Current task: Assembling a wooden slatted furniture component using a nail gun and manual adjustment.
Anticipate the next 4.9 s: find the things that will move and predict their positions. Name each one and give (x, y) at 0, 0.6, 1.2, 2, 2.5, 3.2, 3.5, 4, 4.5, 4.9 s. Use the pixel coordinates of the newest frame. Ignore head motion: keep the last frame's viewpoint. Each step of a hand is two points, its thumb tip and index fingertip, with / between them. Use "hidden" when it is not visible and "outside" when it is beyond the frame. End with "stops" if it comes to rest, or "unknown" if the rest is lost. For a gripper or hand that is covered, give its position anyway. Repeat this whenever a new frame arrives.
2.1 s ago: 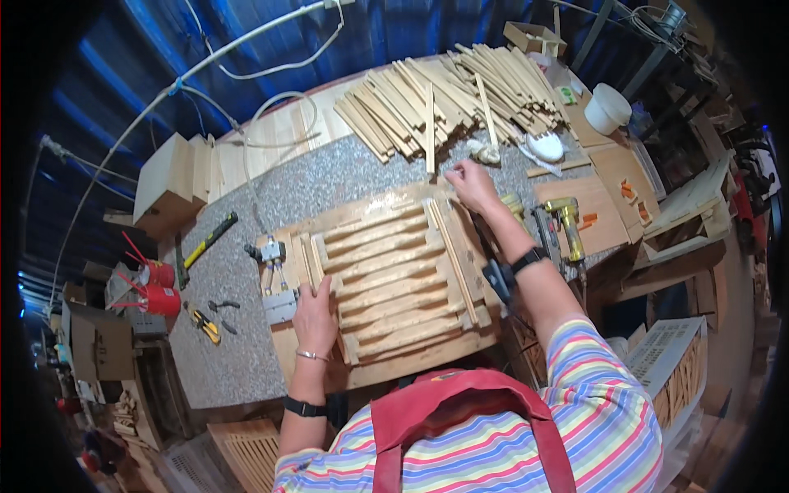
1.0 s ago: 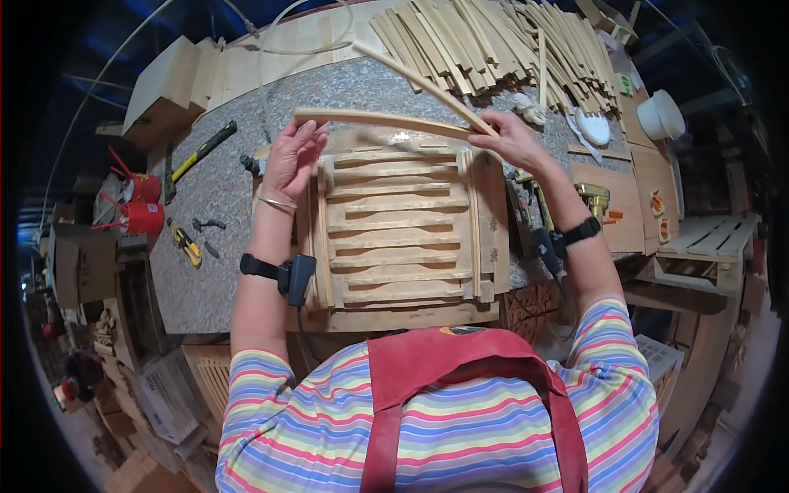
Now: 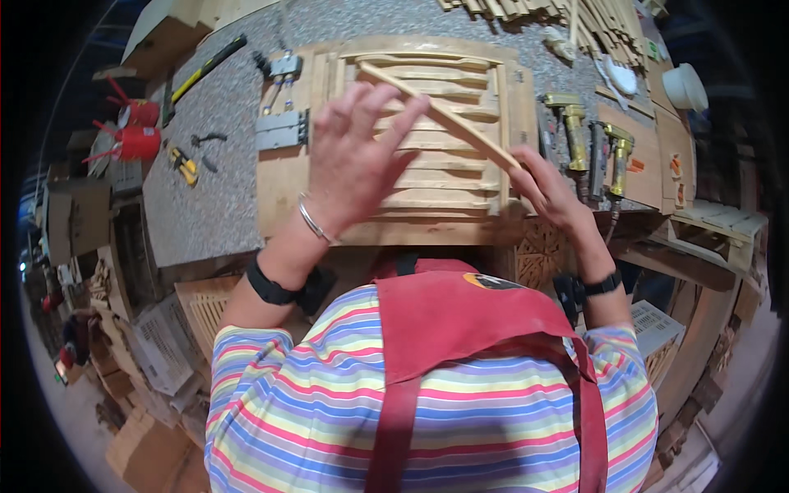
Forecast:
wooden slotted assembly jig: (413, 142) (413, 142) (413, 142) (413, 142) (409, 134) (390, 132) stops
narrow wooden rail: (441, 113) (432, 215) (444, 209) (409, 220) (432, 207) (481, 144) stops
yellow pneumatic nail gun: (567, 123) (567, 123) (567, 123) (567, 123) (556, 124) (534, 143) (529, 138) (534, 134) (544, 169) (507, 256)
left hand: (404, 154)/(420, 105) (409, 225)/(419, 215) (436, 235)/(440, 209) (247, 82)/(229, 69) (464, 207)/(484, 188) (485, 100)/(485, 76) (484, 99)/(483, 75) (482, 97)/(482, 73) (483, 129)/(485, 86) (427, 220)/(458, 195)
right hand: (509, 171)/(505, 166) (476, 226)/(475, 223) (421, 121)/(423, 93) (386, 84)/(409, 49) (563, 136)/(576, 129) (534, 141)/(522, 132) (533, 138)/(521, 127) (536, 134)/(524, 123) (549, 165)/(534, 156) (510, 261)/(495, 248)

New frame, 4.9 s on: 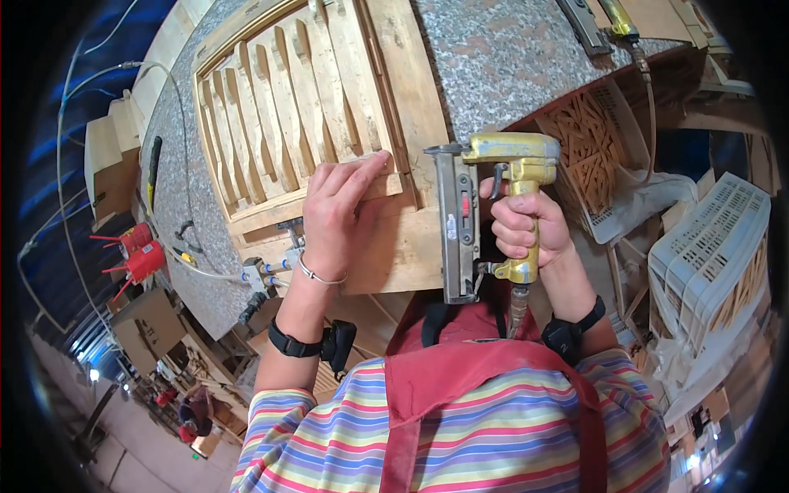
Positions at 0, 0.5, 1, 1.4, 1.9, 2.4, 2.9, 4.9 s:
wooden slotted assembly jig: (314, 129) (314, 129) (314, 129) (325, 118) (337, 135) (318, 144) stops
yellow pneumatic nail gun: (505, 195) (486, 194) (489, 191) (584, 195) outside outside (403, 0) (544, 162)
left hand: (378, 199)/(385, 153) (376, 192)/(382, 147) (382, 192)/(387, 147) (338, 220)/(336, 185) (290, 45)/(270, 32) (304, 50)/(290, 28) (333, 47)/(298, 30) (451, 208)/(435, 159)
right hand: (513, 199)/(483, 192) (491, 203)/(462, 198) (492, 205)/(469, 203) (591, 212)/(562, 184) outside (409, 2)/(386, 12) (413, 5)/(391, 13) (554, 185)/(534, 187)

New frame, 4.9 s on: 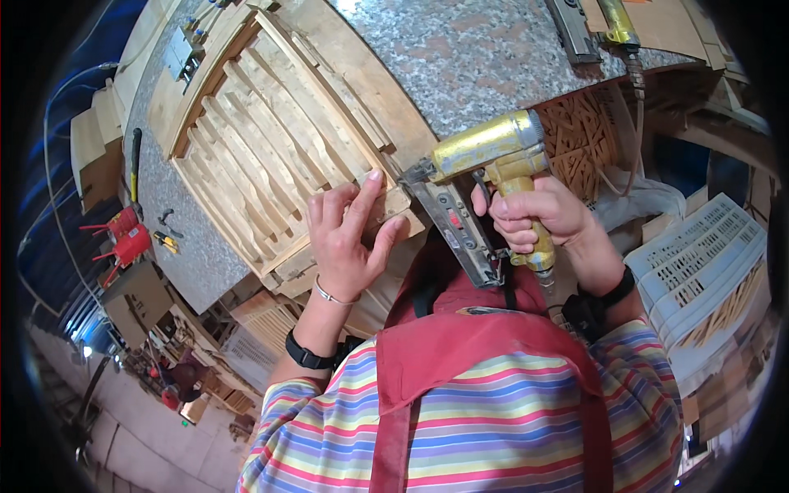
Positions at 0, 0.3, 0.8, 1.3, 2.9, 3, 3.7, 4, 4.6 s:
wooden slotted assembly jig: (284, 148) (284, 148) (284, 148) (284, 148) (281, 114) (281, 114) (260, 126) stops
yellow pneumatic nail gun: (491, 185) (467, 44) (365, 10) (369, 7) outside stops
left hand: (397, 220)/(379, 175) (337, 189)/(319, 154) (287, 46)/(239, 37) (288, 47)/(242, 36) (189, 244)/(171, 234) (204, 247)/(185, 238) (237, 241)/(219, 230) (237, 210)/(212, 191) (595, 241)/(617, 236)
right hand: (499, 208)/(479, 207) (470, 39)/(439, 43) outside/(335, 13) outside/(341, 5) outside outside outside (629, 176)/(631, 152) (644, 320)/(664, 301)

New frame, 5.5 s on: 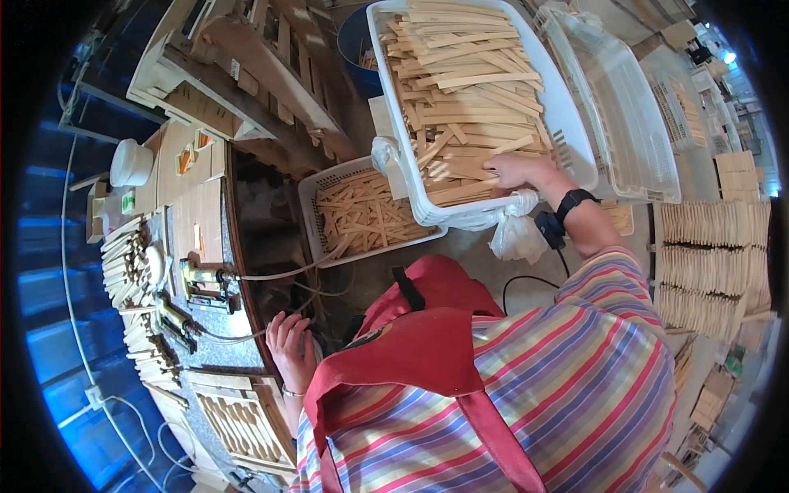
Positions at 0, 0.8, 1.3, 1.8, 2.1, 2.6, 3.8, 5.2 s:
bundle of thin wooden slats: (475, 187) (493, 118) (168, 357) (210, 364) (209, 353) (216, 367) (117, 262) (265, 463)
left hand: (305, 333)/(304, 322) (307, 345)/(299, 334) (181, 371)/(165, 367) (208, 374)/(193, 366) (201, 353)/(188, 360) (210, 374)/(185, 365) (250, 416)/(243, 415) (262, 455)/(260, 450)
right hand: (497, 194)/(491, 174) (520, 119)/(504, 93) (199, 369)/(181, 364) (228, 374)/(199, 363) (225, 373)/(206, 364) (227, 373)/(217, 371) (122, 257)/(115, 266) (217, 415)/(213, 417)

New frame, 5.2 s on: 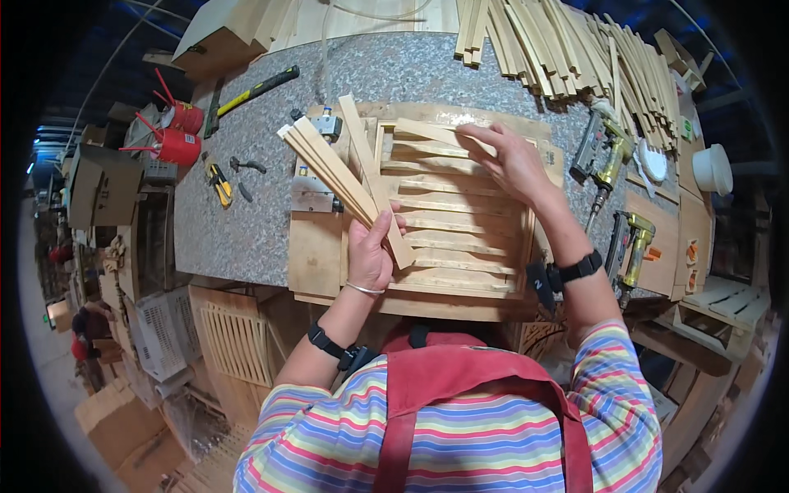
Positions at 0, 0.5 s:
right hand: (478, 148)/(470, 132) (453, 146)/(441, 137)

